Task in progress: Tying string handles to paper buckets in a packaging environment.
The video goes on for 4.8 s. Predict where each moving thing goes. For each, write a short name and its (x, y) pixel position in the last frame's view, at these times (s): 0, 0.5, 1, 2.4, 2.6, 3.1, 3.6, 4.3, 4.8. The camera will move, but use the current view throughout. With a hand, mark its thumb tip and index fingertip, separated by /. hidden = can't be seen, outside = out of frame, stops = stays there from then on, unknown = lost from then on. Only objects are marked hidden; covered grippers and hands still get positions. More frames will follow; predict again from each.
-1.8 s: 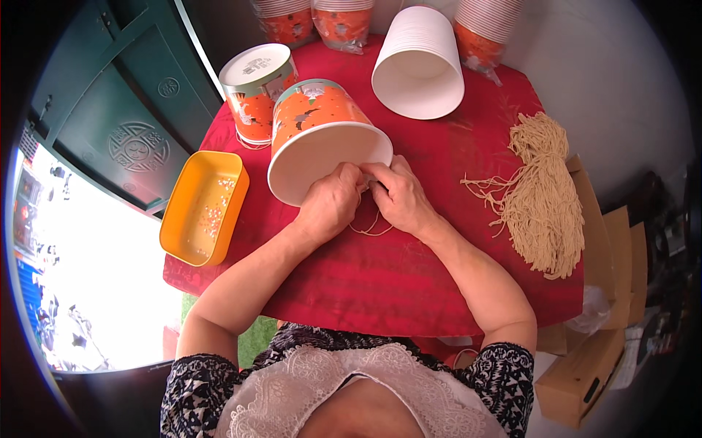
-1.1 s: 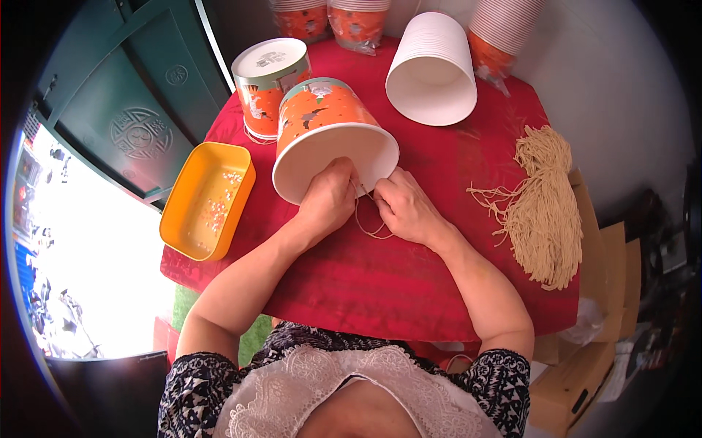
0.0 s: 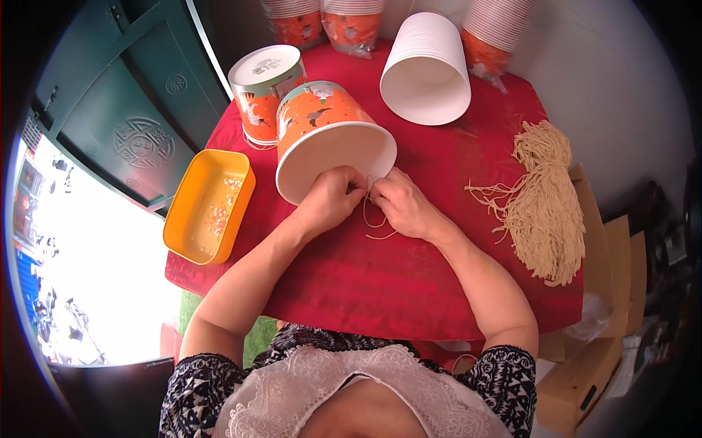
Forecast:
piece of tan string: (370, 223) (372, 224) (382, 238) stops
left hand: (362, 191)/(360, 189) (363, 194)/(362, 189) (364, 189)/(362, 188) (368, 177)/(369, 184) (369, 176)/(369, 182) (368, 173)/(370, 179) (363, 171)/(374, 178) (366, 184)/(364, 182) (367, 187)/(365, 185)
right hand: (380, 198)/(378, 197) (378, 197)/(379, 195) (377, 205)/(379, 199) (386, 182)/(388, 175) (381, 185)/(384, 179) (378, 183)/(380, 179) (381, 178)/(381, 176) stops

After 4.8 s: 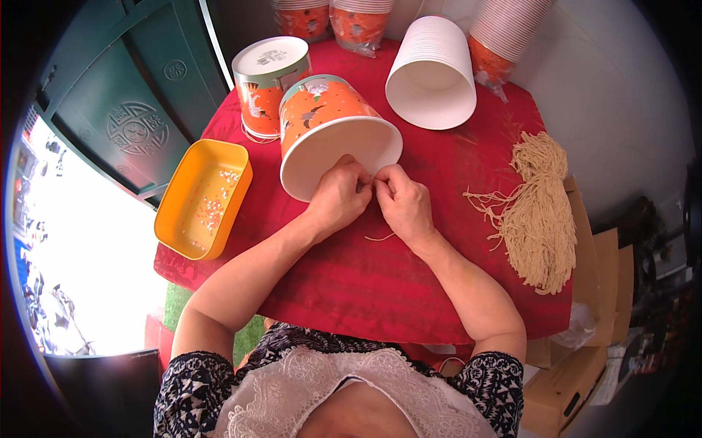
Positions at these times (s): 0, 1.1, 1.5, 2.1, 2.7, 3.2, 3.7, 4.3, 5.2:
orange patterned paper bucket: (336, 135) (335, 135) (339, 135) (335, 134) (332, 134) (333, 135) (335, 132) (336, 145) (359, 212)
piece of tan string: (382, 238) (384, 238) (387, 237) (386, 238) (383, 237) (383, 236) (386, 234) (411, 208) (420, 214)
left hand: (364, 187)/(362, 185) (362, 181)/(361, 180) (363, 182)/(363, 183) (361, 181)/(358, 183) (356, 177)/(353, 178) (358, 179)/(354, 176) (356, 178)/(353, 177) (371, 208)/(367, 201) (315, 243)/(294, 215)
right hand: (379, 180)/(383, 177) (376, 183)/(375, 181) (375, 183)/(373, 182) (378, 182)/(377, 181) (385, 190)/(377, 184) (386, 191)/(378, 191) (382, 183)/(383, 190) (406, 142)/(412, 144) (450, 247)/(443, 246)

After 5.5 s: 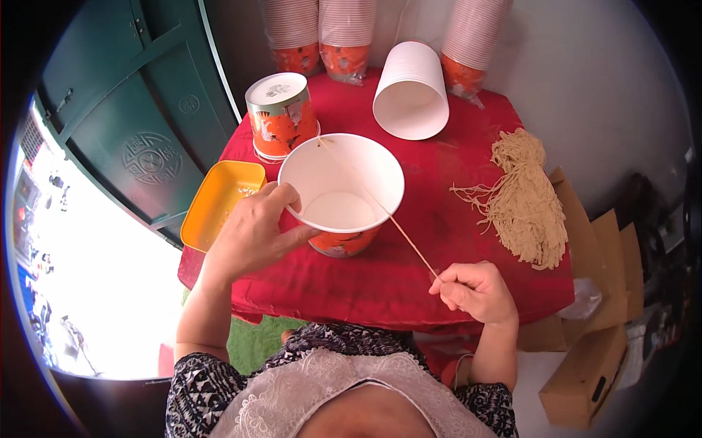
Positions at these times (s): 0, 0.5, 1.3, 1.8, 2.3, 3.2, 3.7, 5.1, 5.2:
orange patterned paper bucket: (341, 194) (333, 191) (333, 191) (333, 191) (333, 191) (333, 191) (331, 186) (336, 158) (341, 154)
piece of tan string: (388, 215) (390, 203) (372, 203) (361, 210) (355, 210) (358, 211) (373, 205) (346, 175) (356, 187)
left hand: (314, 229)/(292, 207) (293, 247)/(300, 230) (367, 285)/(359, 279) (333, 232)/(333, 229) (306, 204)/(301, 204) (327, 220)/(338, 208) (346, 226)/(352, 226) (350, 207)/(350, 202) (347, 208)/(346, 203)
right hand: (442, 284)/(436, 292) (464, 224)/(445, 246) (388, 268)/(391, 240) (381, 258)/(388, 262) (373, 252)/(382, 259) (362, 244)/(373, 251) (362, 236)/(370, 243) (373, 198)/(377, 201) (376, 198)/(377, 199)

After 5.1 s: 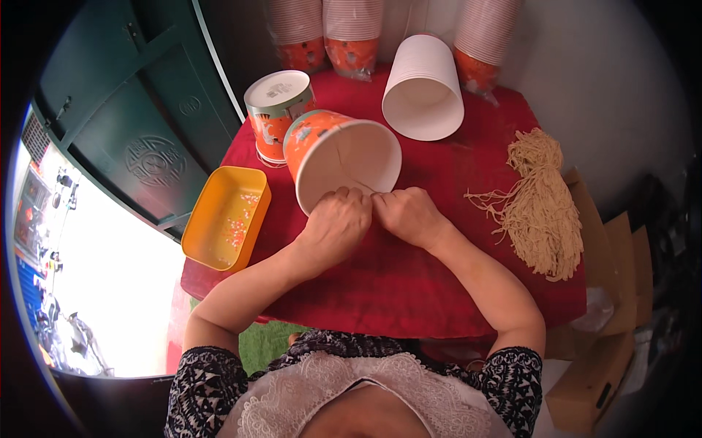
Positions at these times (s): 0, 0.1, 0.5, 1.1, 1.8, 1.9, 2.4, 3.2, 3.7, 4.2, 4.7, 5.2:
piece of tan string: (353, 181) (363, 193) (365, 202) (362, 205) (341, 210) (337, 217) (338, 229) (340, 229) stops
left hand: (357, 215)/(357, 209) (354, 215)/(353, 210) (359, 207)/(358, 206) (363, 208)/(362, 209) (369, 208)/(364, 205) (370, 208)/(364, 205) (367, 206)/(364, 206) (367, 207)/(361, 207) (365, 209)/(359, 209) (364, 209)/(360, 209) (363, 209)/(359, 209) (367, 200)/(362, 204)
right hand: (382, 204)/(386, 208) (385, 204)/(386, 205) (386, 206)/(383, 204) (377, 221)/(374, 215) (348, 259)/(338, 253) (356, 251)/(348, 245) (381, 201)/(378, 190) (374, 202)/(375, 197) (380, 197)/(372, 190) (381, 199)/(373, 192) (371, 203)/(371, 197) (376, 201)/(376, 199)

